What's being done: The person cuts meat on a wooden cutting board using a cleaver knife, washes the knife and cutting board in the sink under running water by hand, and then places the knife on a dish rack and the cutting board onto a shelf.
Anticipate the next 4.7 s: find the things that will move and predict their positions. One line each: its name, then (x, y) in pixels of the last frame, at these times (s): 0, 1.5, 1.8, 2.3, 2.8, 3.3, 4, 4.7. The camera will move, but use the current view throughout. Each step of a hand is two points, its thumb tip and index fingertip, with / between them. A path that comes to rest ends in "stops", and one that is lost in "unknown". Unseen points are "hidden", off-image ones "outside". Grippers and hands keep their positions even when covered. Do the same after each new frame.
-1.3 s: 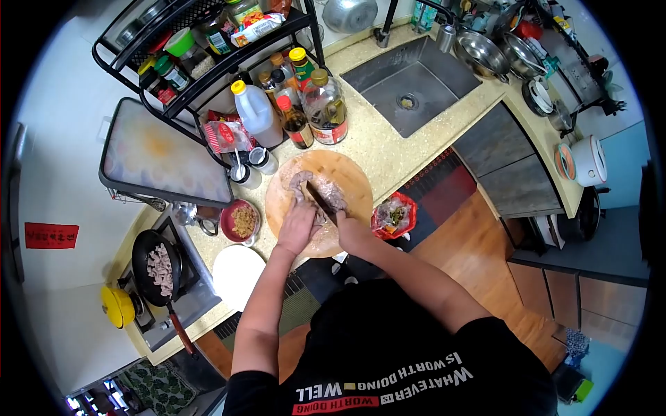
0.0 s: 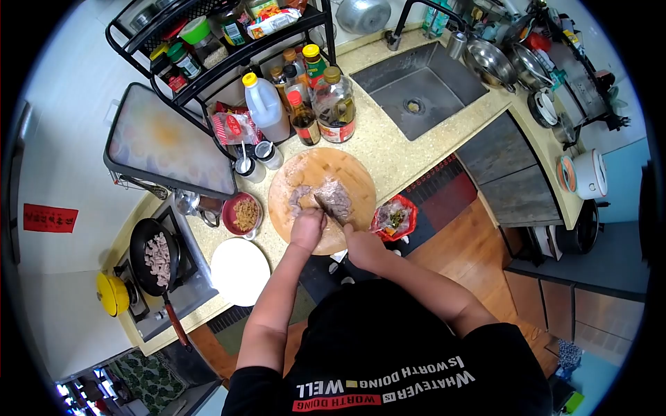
dark cleaver knife: (328, 211) (320, 215) (308, 204) (322, 217) (313, 206) (325, 203) (313, 205) (325, 212)
left hand: (324, 217)/(321, 217) (314, 224)/(315, 224) (314, 223)/(315, 222) (310, 224)/(312, 222) (311, 224)/(311, 221) (321, 216)/(316, 215) stops
right hand: (350, 242)/(352, 235) (346, 242)/(347, 237) (332, 225)/(333, 221) (344, 242)/(343, 236) (334, 230)/(334, 224) (351, 235)/(351, 227) (335, 229)/(336, 225) (348, 241)/(347, 235)

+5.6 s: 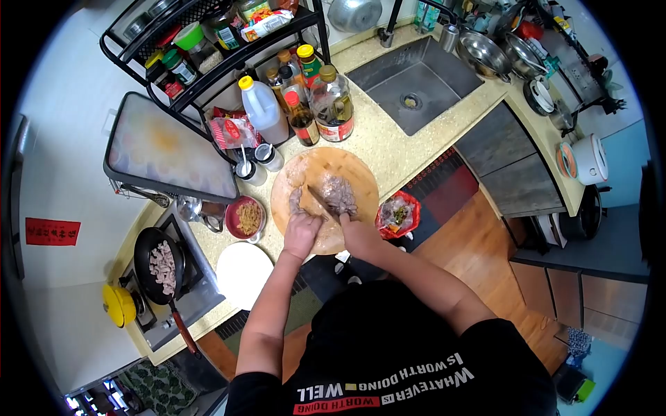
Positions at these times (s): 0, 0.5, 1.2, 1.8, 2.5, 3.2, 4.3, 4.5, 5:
dark cleaver knife: (324, 203) (323, 215) (368, 185) (341, 185) (179, 263) (316, 232) (342, 205) (337, 207) (335, 213)
pile of chopped raw meat: (338, 193) (338, 193) (337, 192) (341, 193) (194, 270) hidden hidden hidden hidden
strip of raw meat: (296, 199) (296, 199) (296, 199) (296, 199) (296, 199) (296, 199) (319, 205) stops
left hand: (317, 225)/(319, 222) (315, 226)/(317, 225) (356, 204)/(332, 184) (348, 186)/(339, 180) (189, 266)/(184, 264) (228, 266)/(223, 257) (323, 211)/(323, 200) (324, 214)/(322, 208) (322, 214)/(324, 215)
right hand: (348, 231)/(348, 224) (344, 242)/(345, 238) (374, 210)/(377, 204) (359, 218)/(359, 210) (216, 291)/(216, 279) (331, 263)/(334, 254) (363, 238)/(365, 232) (356, 241)/(357, 234) (348, 245)/(350, 239)

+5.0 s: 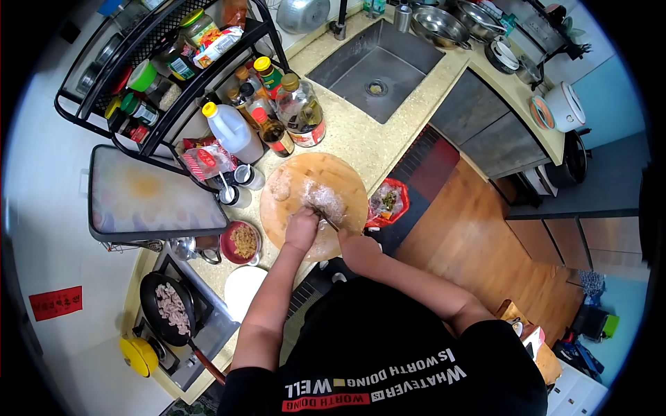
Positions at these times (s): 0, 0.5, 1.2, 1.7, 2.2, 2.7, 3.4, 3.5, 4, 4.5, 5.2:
dark cleaver knife: (327, 218) (313, 202) (317, 209) (316, 197) (314, 213) (313, 201) (300, 205) (308, 201) (313, 208) (304, 213) (301, 205)
strip of raw meat: (313, 212) (312, 213) (308, 214) (309, 217) (308, 217) (308, 224) (307, 225) (306, 226) (303, 213) (302, 218) (302, 221)
left hand: (314, 222)/(316, 222) (318, 219)/(318, 217) (318, 220)/(315, 223) (318, 221)/(317, 219) (314, 224)/(314, 226) (314, 232)/(307, 218) (311, 230)/(309, 227) (309, 234)/(306, 226) (308, 214)/(304, 211) (305, 224)/(305, 223) (304, 225)/(303, 222)
right hand: (347, 247)/(347, 240) (337, 224)/(338, 220) (344, 235)/(344, 229) (340, 221)/(340, 214) (339, 237)/(339, 232) (339, 229)/(339, 222) (322, 227)/(325, 222) (329, 225)/(332, 220) (339, 235)/(338, 227) (332, 239)/(332, 232) (331, 229)/(330, 223)

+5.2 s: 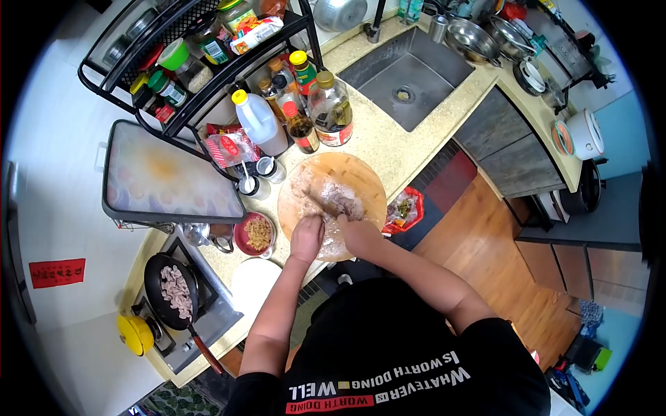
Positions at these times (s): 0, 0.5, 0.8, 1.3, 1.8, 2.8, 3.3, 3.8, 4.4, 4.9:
dark cleaver knife: (322, 204) (312, 202) (324, 200) (319, 217) (320, 212) (313, 216) (302, 220) (310, 217) (372, 194) (338, 198)
strip of raw meat: (321, 219) (320, 220) (322, 224) (317, 223) (313, 231) (313, 234) (312, 231) (312, 230) hidden hidden
left hand: (322, 223)/(322, 221) (321, 229)/(323, 227) (324, 231)/(320, 220) (323, 230)/(321, 229) (320, 238)/(309, 226) (322, 242)/(310, 231) (313, 241)/(317, 235) (312, 239)/(316, 234) (319, 220)/(315, 209) (338, 195)/(335, 196)
right hand: (349, 231)/(348, 225) (335, 228)/(336, 224) (346, 229)/(347, 222) (340, 239)/(341, 235) (345, 236)/(344, 231) (344, 238)/(342, 231) (330, 237)/(331, 232) (342, 239)/(339, 231) (377, 221)/(380, 211) (351, 234)/(353, 223)

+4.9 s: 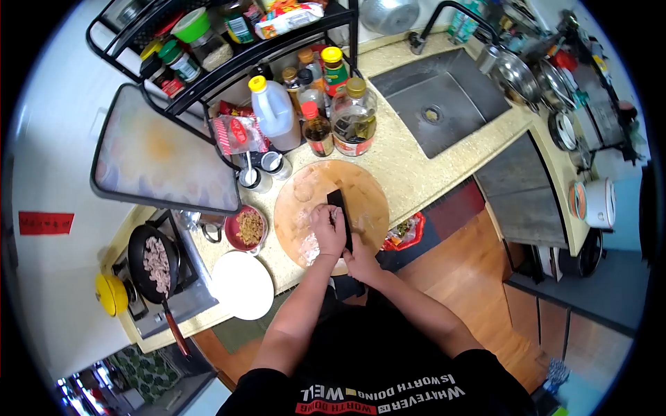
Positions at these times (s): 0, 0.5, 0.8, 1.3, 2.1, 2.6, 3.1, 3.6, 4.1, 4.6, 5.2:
dark cleaver knife: (339, 211) (340, 208) (210, 257) (175, 305) (401, 234) (408, 221) (465, 202) (523, 141) (517, 109) (511, 103) (502, 88)
round wooden cutting board: (331, 216) (331, 216) (331, 216) (331, 216) (331, 217) (337, 213) (401, 200) (474, 142) (486, 123) (484, 115) (480, 104)
pile of chopped raw meat: (333, 218) (338, 221) (215, 272) (139, 276) hidden hidden hidden hidden hidden hidden hidden
left hand: (340, 210)/(337, 210) (345, 214)/(342, 214) (219, 266)/(217, 265) (136, 273)/(135, 269) (330, 285)/(323, 267) (332, 268)/(317, 249) (407, 252)/(395, 235) (475, 165)/(463, 151) (462, 83)/(448, 69) (447, 43)/(431, 31) (444, 33)/(428, 24)
right hand: (344, 251)/(349, 240) (344, 257)/(345, 245) (234, 306)/(233, 295) (190, 327)/(191, 318) (374, 256)/(379, 257) (379, 241)/(388, 237) (442, 224)/(446, 216) (512, 160)/(514, 157) (510, 128)/(513, 124) (507, 117)/(508, 115) (500, 105)/(501, 103)

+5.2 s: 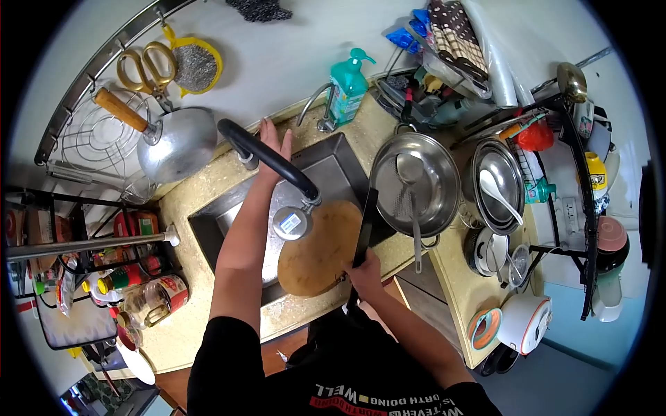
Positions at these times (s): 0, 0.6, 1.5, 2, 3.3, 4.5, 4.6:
dark cleaver knife: (365, 227) (347, 185) (328, 186) (317, 185) (354, 173) (369, 181) (374, 181)
round wooden cutting board: (322, 250) (295, 216) (290, 218) (289, 217) (308, 206) (312, 219) (318, 218)
left hand: (289, 132)/(267, 119) (305, 195)/(312, 189) (299, 211)/(296, 197) (293, 188)/(291, 182) (298, 221)/(289, 209) (321, 224)/(322, 202) (309, 240)/(305, 218)
right hand: (343, 262)/(351, 253) (319, 216)/(330, 209) (329, 207)/(321, 211) (299, 210)/(307, 216) (327, 212)/(339, 203) (339, 217)/(348, 200) (345, 220)/(353, 203)

